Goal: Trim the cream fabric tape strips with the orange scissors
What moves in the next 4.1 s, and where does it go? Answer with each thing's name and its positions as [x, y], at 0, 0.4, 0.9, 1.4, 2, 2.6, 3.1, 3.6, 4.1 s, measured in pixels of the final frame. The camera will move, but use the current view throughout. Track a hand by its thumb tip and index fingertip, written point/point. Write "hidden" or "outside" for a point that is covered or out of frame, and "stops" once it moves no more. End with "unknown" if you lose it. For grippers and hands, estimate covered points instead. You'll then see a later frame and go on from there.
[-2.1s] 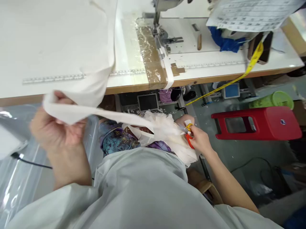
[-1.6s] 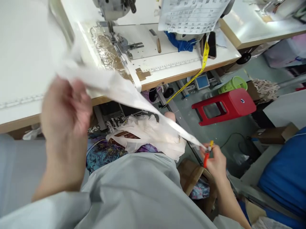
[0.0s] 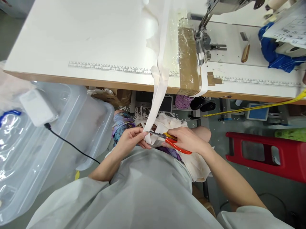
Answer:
orange scissors: [171, 141] [168, 140] [168, 141] [171, 138] [191, 142] [193, 144] [186, 148] [190, 141] [191, 143]
cream fabric tape strip: [160, 137] [159, 137] [154, 137] [155, 135] [179, 134] [181, 137] [176, 135] [178, 137] [182, 138]
cream fabric tape strip: [160, 64] [161, 66] [164, 57] stops
left hand: [150, 132]/[148, 137] [151, 132]/[148, 137] [151, 133]/[150, 138] [155, 133]/[151, 131] [186, 131]/[175, 131] [194, 133]/[184, 135] [187, 130]/[178, 132] [182, 135]/[178, 131] [181, 140]/[176, 139]
right hand: [161, 143]/[176, 141] [159, 142]/[172, 141] [160, 141]/[173, 142] [159, 141]/[164, 133] [177, 139]/[182, 136] [182, 142]/[185, 142] [180, 145]/[176, 145] [177, 141]/[181, 135] [183, 141]/[185, 139]

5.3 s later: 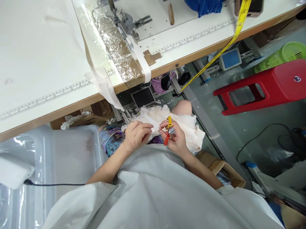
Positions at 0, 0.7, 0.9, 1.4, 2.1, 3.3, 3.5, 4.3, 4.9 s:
orange scissors: [169, 131] [160, 132] [164, 131] [163, 129] [163, 133] [163, 136] [161, 136] [150, 128] [158, 127]
cream fabric tape strip: [155, 130] [142, 130] [142, 130] hidden hidden hidden hidden hidden hidden
cream fabric tape strip: [91, 57] [83, 52] [75, 65] [42, 90] [55, 99] [63, 101] [62, 101] [65, 102] [66, 105]
left hand: [150, 131]/[151, 133] [111, 107]/[113, 110] [99, 133]/[99, 133] [140, 133]/[139, 134] [144, 125]/[144, 129] [142, 126]/[142, 132] [143, 127]/[141, 133] [144, 130]/[144, 128] [73, 97]/[65, 92]
right hand: [160, 133]/[162, 128] [153, 133]/[154, 130] [156, 133]/[158, 130] [154, 135]/[158, 132] [157, 140]/[168, 139] [154, 140]/[169, 138] [153, 139]/[166, 138] [142, 136]/[148, 131] [149, 131]/[150, 129]

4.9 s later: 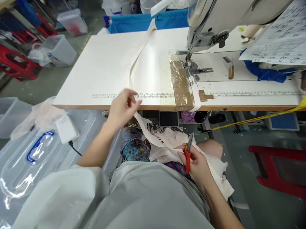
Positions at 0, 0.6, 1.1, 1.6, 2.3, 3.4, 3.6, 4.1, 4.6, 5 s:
orange scissors: [188, 153] [196, 164] [205, 175] [172, 152] [172, 153] [179, 151] [180, 153] [189, 156] [202, 165] [197, 165]
cream fabric tape strip: [134, 105] [194, 158] [178, 153] [164, 156] [162, 156] [164, 152] [165, 150] [165, 150] hidden hidden
cream fabric tape strip: hidden [152, 64] [152, 85] [147, 92] [147, 95] [146, 80] [146, 80] [134, 84] [127, 97] [134, 102]
left hand: [141, 102]/[138, 97] [150, 102]/[145, 104] [159, 141]/[157, 143] [152, 146]/[151, 149] [151, 145]/[150, 150] [149, 141]/[153, 141] [139, 127]/[137, 121] [128, 139]/[128, 142] [177, 152]/[174, 153] [180, 147]/[175, 149]

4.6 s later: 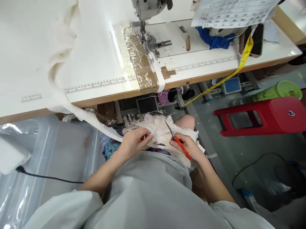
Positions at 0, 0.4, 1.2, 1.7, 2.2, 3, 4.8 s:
orange scissors: [177, 140] [172, 141] [165, 142] [165, 142] [165, 142] [154, 132] [208, 150]
cream fabric tape strip: [57, 89] [67, 94] [69, 102] [70, 101] [70, 101] [66, 100] [160, 145]
left hand: [152, 136]/[151, 138] [153, 130]/[149, 134] [146, 130]/[146, 135] [147, 129]/[145, 135] [147, 130]/[145, 135] [149, 131]/[147, 134] [123, 123]/[124, 127]
right hand: [168, 143]/[175, 145] [166, 145]/[173, 147] [158, 146]/[169, 147] [157, 145]/[170, 144] [156, 144]/[170, 143] [147, 135]/[153, 135] [198, 149]/[204, 147]

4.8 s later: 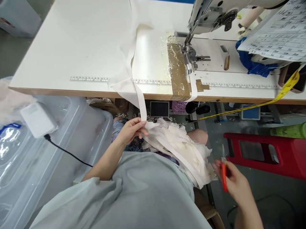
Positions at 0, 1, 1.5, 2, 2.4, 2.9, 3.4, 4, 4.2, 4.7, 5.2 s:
orange scissors: [224, 170] [159, 130] [159, 130] [155, 130] [163, 129] [165, 133] [183, 139] [196, 158] [195, 157] [188, 150] [184, 150]
cream fabric tape strip: [175, 151] [170, 152] [170, 152] [170, 153] [169, 152] [171, 157] [171, 157] [171, 157] [171, 157] [171, 157] hidden
cream fabric tape strip: [129, 70] [127, 77] [127, 78] [127, 76] [127, 74] [127, 74] [134, 82] [141, 137] [158, 134] [176, 138] [172, 139]
left hand: [149, 121]/[146, 124] [138, 127]/[139, 132] [139, 126]/[139, 131] [139, 127]/[139, 131] [139, 126]/[140, 129] [134, 124]/[135, 121] [139, 123]/[138, 128] [174, 135]/[171, 136] [178, 142]/[172, 143] [180, 137]/[172, 140] [174, 134]/[167, 139]
right hand: [214, 167]/[219, 167] [152, 134]/[164, 131] [156, 130]/[163, 130] [152, 130]/[158, 128] [156, 130]/[167, 130] [158, 134]/[170, 134] [174, 138]/[180, 142] [186, 157]/[189, 160] [186, 157]/[189, 161] [182, 152]/[186, 156] [177, 151]/[187, 156]

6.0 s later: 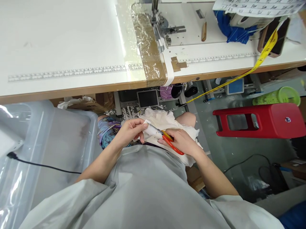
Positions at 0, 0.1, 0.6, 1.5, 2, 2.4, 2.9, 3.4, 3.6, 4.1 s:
orange scissors: [166, 137] [165, 136] [167, 130] [232, 174] [198, 132] [187, 133] [182, 138] [181, 137] [180, 137] [178, 138]
cream fabric tape strip: [150, 131] [151, 132] [152, 130] [169, 136] [178, 132] [172, 125] [165, 129] [163, 127] stops
left hand: [151, 125]/[148, 130] [152, 125]/[148, 131] [153, 127]/[150, 131] [137, 115]/[141, 112] [165, 145]/[168, 147] [175, 125]/[167, 126] [169, 124]/[162, 128] [166, 122]/[158, 127] [165, 122]/[158, 127] [164, 123]/[158, 127]
right hand: [158, 139]/[172, 140] [157, 138]/[171, 139] [156, 135]/[162, 135] [221, 169]/[218, 170] [182, 131]/[180, 128] [175, 131]/[180, 131] [176, 141]/[185, 143] [172, 139]/[184, 141] [171, 138]/[184, 140] [170, 137]/[182, 141]

